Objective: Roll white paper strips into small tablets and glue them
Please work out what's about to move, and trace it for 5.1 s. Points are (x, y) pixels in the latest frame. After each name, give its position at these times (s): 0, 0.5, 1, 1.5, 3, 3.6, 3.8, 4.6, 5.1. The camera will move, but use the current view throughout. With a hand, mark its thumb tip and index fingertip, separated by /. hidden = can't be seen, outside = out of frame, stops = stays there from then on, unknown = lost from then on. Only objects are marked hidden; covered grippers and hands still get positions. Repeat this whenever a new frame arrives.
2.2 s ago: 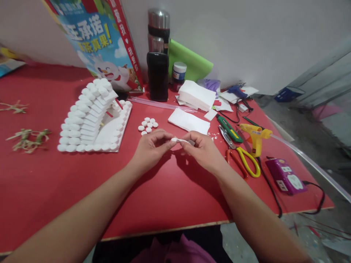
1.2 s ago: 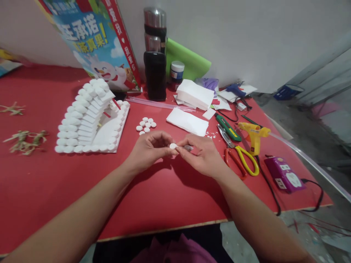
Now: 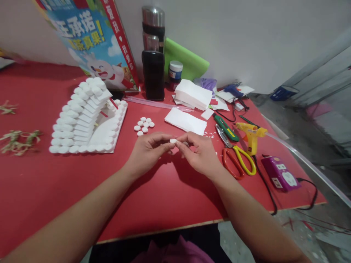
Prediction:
left hand: (178, 144)/(177, 143) (171, 142)/(178, 140) (171, 142)/(179, 138) (171, 141)/(179, 138) (174, 143)/(173, 142) (172, 143)/(174, 140) (173, 144)/(175, 142) (176, 143)/(173, 142) (177, 147)/(169, 144)
right hand: (176, 144)/(176, 147) (178, 138)/(170, 149) (180, 135)/(178, 141) (181, 135)/(183, 137) (175, 143)/(173, 147) (179, 133)/(169, 139) (176, 139)/(170, 142) (176, 142)/(176, 148) (176, 144)/(173, 150)

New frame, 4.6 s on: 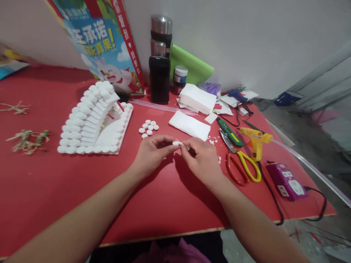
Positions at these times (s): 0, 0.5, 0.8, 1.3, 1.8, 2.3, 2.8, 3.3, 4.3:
small white tissue-wrapped tablet: (177, 143) (176, 146) (174, 147) (176, 146) (174, 147) (179, 144) (180, 151) (178, 155) (178, 148)
left hand: (182, 146)/(178, 145) (182, 150)/(174, 147) (181, 151)/(178, 146) (182, 150)/(176, 150) (183, 153)/(178, 148) (183, 147)/(181, 147) (182, 151)/(183, 155) (181, 153)/(179, 158) (185, 151)/(180, 151)
right hand: (181, 145)/(181, 151) (181, 147)/(178, 153) (180, 151)/(177, 155) (180, 150)/(179, 152) (181, 151)/(178, 155) (180, 146)/(182, 152) (185, 151)/(179, 144) (188, 152)/(182, 157) (182, 145)/(184, 150)

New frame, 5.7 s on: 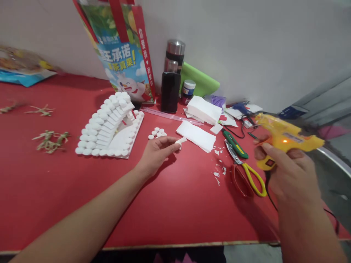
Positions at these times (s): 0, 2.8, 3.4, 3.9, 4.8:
left hand: (182, 144)/(179, 144) (181, 143)/(176, 143) (174, 141)/(175, 142) (172, 143)/(174, 142) (171, 143)/(174, 143)

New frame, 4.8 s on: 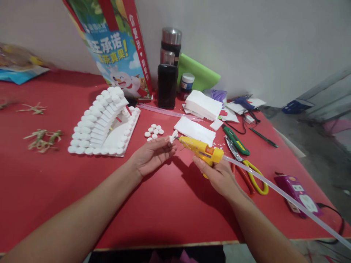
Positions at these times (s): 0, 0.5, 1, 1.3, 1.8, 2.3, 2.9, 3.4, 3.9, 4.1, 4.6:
small white tissue-wrapped tablet: (173, 137) (173, 138) (172, 137) (172, 137) (177, 140) (178, 141) (177, 142) (181, 142) (182, 147) stops
yellow hot glue gun: (203, 150) (204, 151) (202, 153) (207, 149) (271, 139) (263, 145) stops
left hand: (168, 140)/(171, 140) (170, 141)/(172, 141) (169, 139)/(171, 139) (170, 140)/(171, 139) (177, 142)/(175, 146) (178, 143)/(175, 148) (177, 142)/(176, 147) (180, 144)/(178, 148) (186, 151)/(184, 152) stops
right hand: (195, 158)/(191, 162) (195, 158)/(195, 166) (193, 160)/(187, 158) (198, 156)/(197, 161) (257, 139)/(253, 146) (251, 144)/(248, 149) (250, 144)/(251, 151) (245, 169)/(244, 159) (191, 146)/(188, 147) (189, 149)/(186, 148) (184, 150)/(186, 148)

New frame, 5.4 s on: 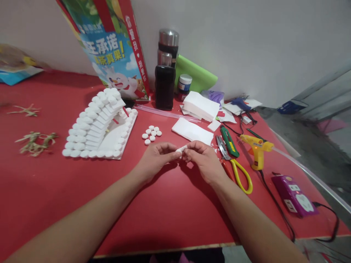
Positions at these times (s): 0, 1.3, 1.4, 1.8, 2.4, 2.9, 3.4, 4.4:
small white tissue-wrapped tablet: (181, 150) (175, 150) (175, 150) (174, 151) (175, 153) (173, 151) (166, 143) (175, 151)
left hand: (184, 153)/(181, 154) (182, 155)/(171, 154) (182, 155)/(171, 154) (180, 154)/(171, 155) (183, 156)/(173, 155) (178, 153)/(173, 154) (169, 142)/(163, 145) (178, 150)/(173, 147)
right hand: (183, 150)/(184, 151) (185, 163)/(175, 154) (185, 163)/(175, 154) (185, 164)/(175, 153) (185, 164)/(176, 154) (185, 163)/(174, 151) (187, 151)/(190, 153) (176, 160)/(177, 156)

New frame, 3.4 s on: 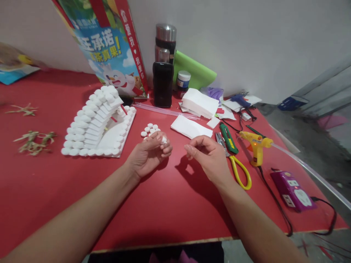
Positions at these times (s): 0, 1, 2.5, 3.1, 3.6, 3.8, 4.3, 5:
small white tissue-wrapped tablet: (164, 140) (173, 148) (162, 140) (166, 142) (169, 144) (172, 142) (174, 144) (177, 149)
scissors with red and yellow handles: (229, 158) (229, 158) (229, 158) (227, 158) (235, 167) (240, 167) (202, 165) (197, 168)
left hand: (168, 139)/(161, 143) (176, 147)/(172, 144) (165, 135)/(156, 142) (169, 134)/(164, 145) (170, 139)/(165, 145) (173, 139)/(168, 142) (177, 148)/(172, 145) (182, 153)/(175, 151)
right hand: (185, 148)/(189, 150) (175, 157)/(176, 153) (207, 153)/(210, 162) (231, 172)/(236, 155) (238, 182)/(233, 161) (234, 181)/(234, 161) (189, 181)/(199, 157) (185, 178)/(194, 160)

